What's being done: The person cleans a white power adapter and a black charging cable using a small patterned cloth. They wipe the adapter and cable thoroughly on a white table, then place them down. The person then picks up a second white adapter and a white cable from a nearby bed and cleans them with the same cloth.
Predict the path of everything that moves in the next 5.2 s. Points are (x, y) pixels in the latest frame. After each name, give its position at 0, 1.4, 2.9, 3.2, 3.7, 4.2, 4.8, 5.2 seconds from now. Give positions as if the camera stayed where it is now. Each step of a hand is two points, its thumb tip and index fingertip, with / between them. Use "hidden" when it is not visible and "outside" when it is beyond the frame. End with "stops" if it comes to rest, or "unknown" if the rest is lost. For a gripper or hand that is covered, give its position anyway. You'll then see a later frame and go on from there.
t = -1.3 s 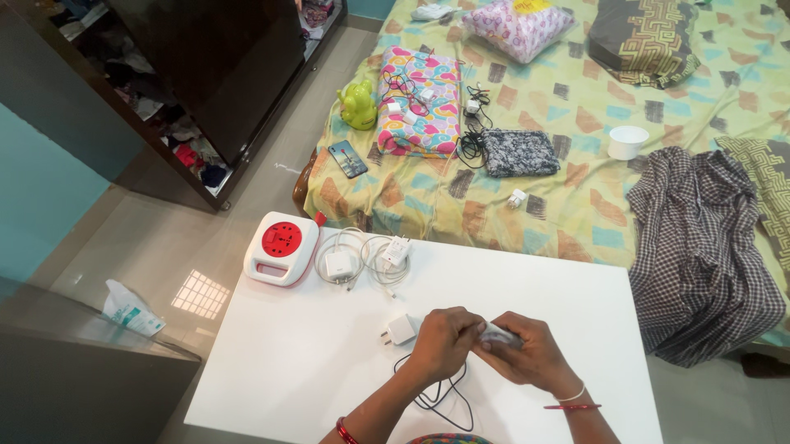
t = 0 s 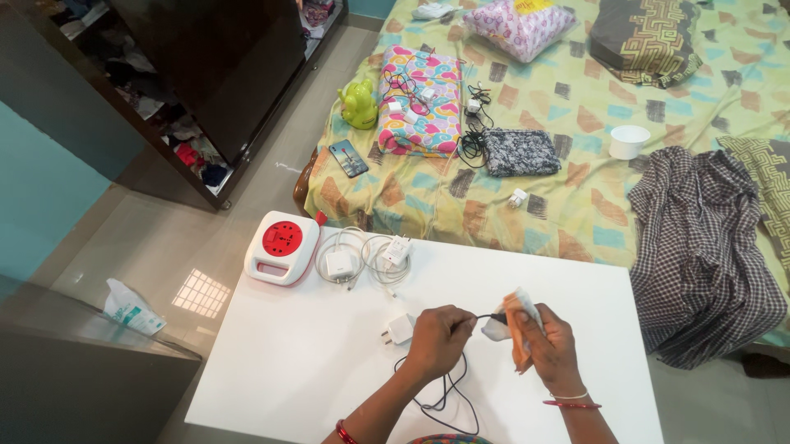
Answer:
patterned cloth with orange border: (518, 323) (534, 310) (470, 364) stops
white USB power adapter: (400, 328) (400, 328) (407, 331) (404, 326) (420, 327) (431, 334) (425, 331) (423, 329)
left hand: (472, 321)/(473, 322) (450, 308)/(457, 307) (410, 345)/(395, 317) (408, 341)/(396, 318) (414, 348)/(414, 307) (423, 353)/(432, 312) (415, 350)/(424, 306) (413, 348)/(423, 303)
right hand: (522, 312)/(515, 325) (549, 300)/(532, 296) (470, 321)/(462, 317) (466, 329)/(459, 325) (466, 330)/(454, 326) (474, 334)/(463, 330) (468, 340)/(463, 322) (475, 333)/(461, 328)

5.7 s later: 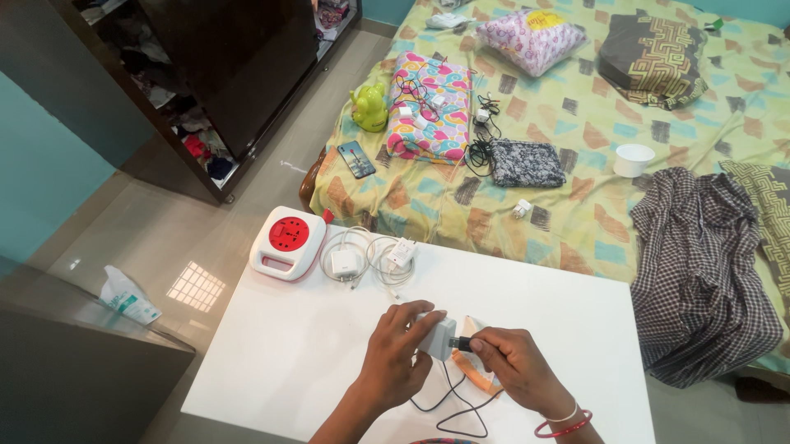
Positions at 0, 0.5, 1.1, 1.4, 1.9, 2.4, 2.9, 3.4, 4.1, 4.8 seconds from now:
black charging cable: (454, 395) (455, 397) (450, 397) (450, 397) (443, 378) (469, 338) (452, 350) (440, 344) (453, 376) (453, 356)
white USB power adapter: (437, 338) (443, 343) (451, 324) (445, 309) (377, 288) (419, 373) (414, 372) (384, 349) (418, 413) (418, 411)
left hand: (419, 354)/(441, 313) (429, 363)/(450, 320) (435, 343)/(456, 287) (446, 328)/(430, 294) (368, 288)/(387, 283) (420, 341)/(447, 341) (413, 319)/(431, 322) (362, 291)/(374, 271) (441, 328)/(479, 344) (404, 309)/(461, 332)
right hand: (472, 341)/(475, 360) (474, 343)/(476, 365) (483, 322)/(480, 348) (483, 317)/(473, 336) (459, 358)/(453, 354) (508, 286)/(500, 288) (490, 305)/(485, 306) (489, 368)/(481, 362) (458, 342)/(460, 336) (482, 303)/(481, 306)

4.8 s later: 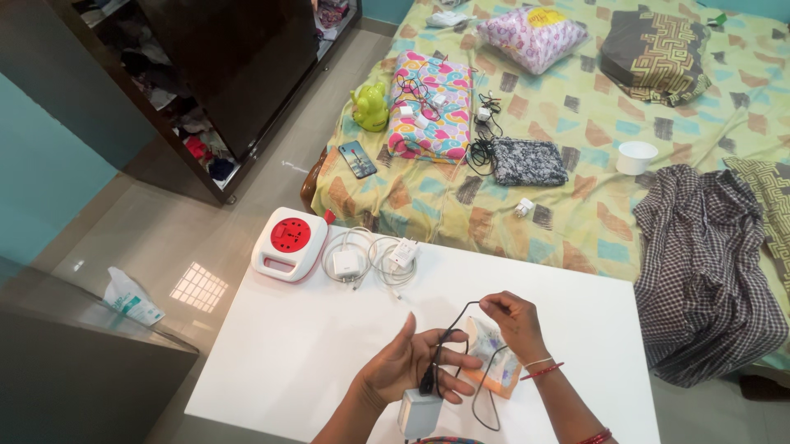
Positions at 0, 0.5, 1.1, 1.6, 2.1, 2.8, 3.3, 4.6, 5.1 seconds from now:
black charging cable: (454, 358) (422, 327) (452, 367) (431, 323) (426, 323) (441, 326) (406, 308) (404, 304) (447, 347)
white USB power adapter: (420, 413) (427, 365) (431, 408) (436, 373) (420, 360) (441, 374) (408, 352) (417, 351) (425, 391)
left hand: (406, 311)/(463, 334) (386, 296)/(413, 287) (434, 333)/(481, 345) (363, 292)/(440, 285) (398, 304)/(425, 288) (382, 319)/(449, 294) (372, 303)/(404, 270) (342, 292)/(398, 266) (443, 342)/(450, 314)
right hand: (483, 305)/(483, 308) (464, 369)/(458, 359) (470, 326)/(471, 324) (457, 347)/(445, 343) (467, 367)/(456, 362) (455, 333)/(445, 328) (458, 350)/(457, 349) (456, 363)/(447, 343) (480, 356)/(480, 348)

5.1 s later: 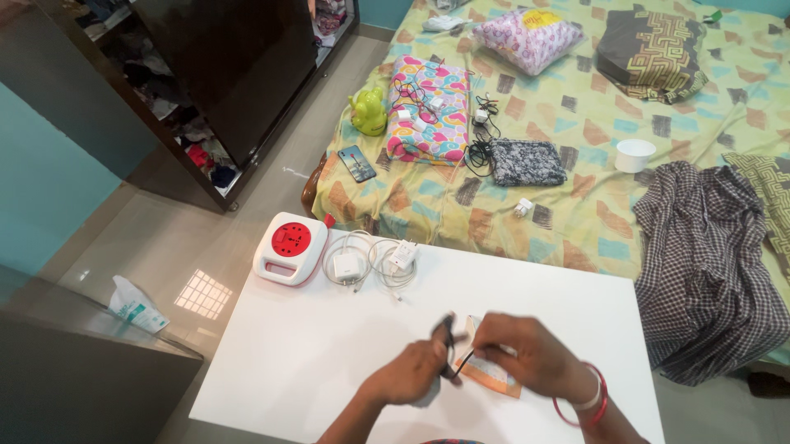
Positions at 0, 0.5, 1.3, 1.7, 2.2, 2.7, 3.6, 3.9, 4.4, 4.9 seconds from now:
black charging cable: (447, 348) (457, 368) (443, 366) (441, 353) (414, 331) (391, 338) (371, 316) (425, 281) (436, 259) (429, 260)
white USB power adapter: (426, 392) (430, 421) (436, 421) (440, 409) (411, 355) (399, 350) (379, 320) (430, 282) (437, 263) (429, 265)
left hand: (443, 343)/(449, 315) (453, 350)/(468, 371) (433, 346)/(441, 359) (436, 355)/(443, 377) (381, 321)/(413, 334) (356, 333)/(388, 333) (360, 320)/(359, 316) (395, 301)/(394, 298) (397, 291)/(398, 292) (390, 296)/(393, 297)
right hand: (479, 357)/(479, 349) (466, 345)/(459, 356) (457, 359)/(451, 360) (455, 346)/(450, 347) (430, 334)/(429, 325) (413, 351)/(404, 343) (396, 320)/(394, 321) (449, 290)/(446, 293) (451, 272)/(451, 276) (450, 280)/(449, 288)

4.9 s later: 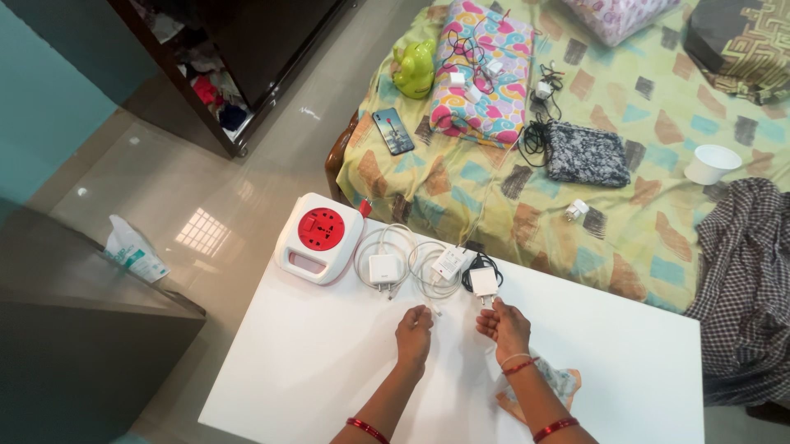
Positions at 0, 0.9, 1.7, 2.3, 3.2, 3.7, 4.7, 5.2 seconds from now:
patterned cloth with orange border: (543, 390) (550, 398) (493, 389) (493, 402) (474, 390) stops
left hand: (428, 310)/(428, 308) (444, 359)/(445, 358) (430, 355)/(430, 351) (461, 381)/(457, 371) outside (654, 443)/(622, 414) outside (753, 370)/(702, 338)
right hand: (497, 299)/(492, 306) (507, 411)/(540, 389) (481, 409)/(482, 407) (477, 431)/(486, 413) outside outside outside outside/(736, 352)

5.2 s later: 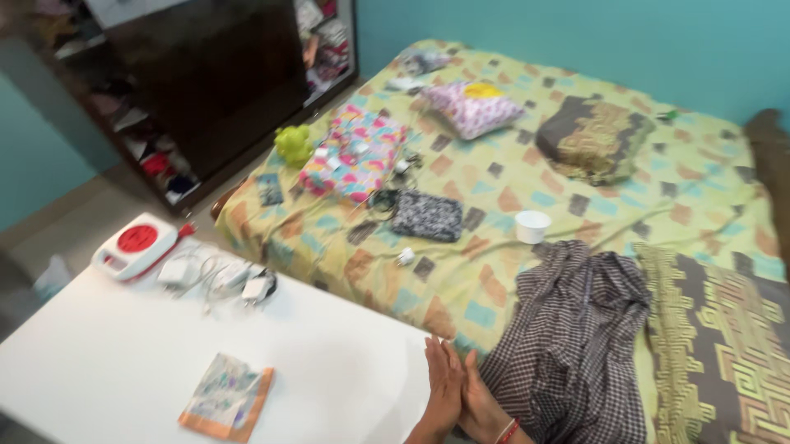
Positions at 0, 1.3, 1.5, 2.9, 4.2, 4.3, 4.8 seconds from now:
small white power adapter: (333, 162) (333, 162) (333, 162) (344, 157) (385, 184) (383, 186) (383, 193)
left hand: (454, 363)/(436, 342) (404, 224)/(393, 229) (392, 217)/(383, 225) (341, 202)/(346, 220) (389, 191)/(377, 188) stops
right hand: (476, 351)/(439, 345) (434, 210)/(407, 226) (422, 207)/(401, 225) (341, 170)/(337, 161) (390, 187)/(386, 173) (391, 187)/(383, 173) (382, 158)/(382, 146)

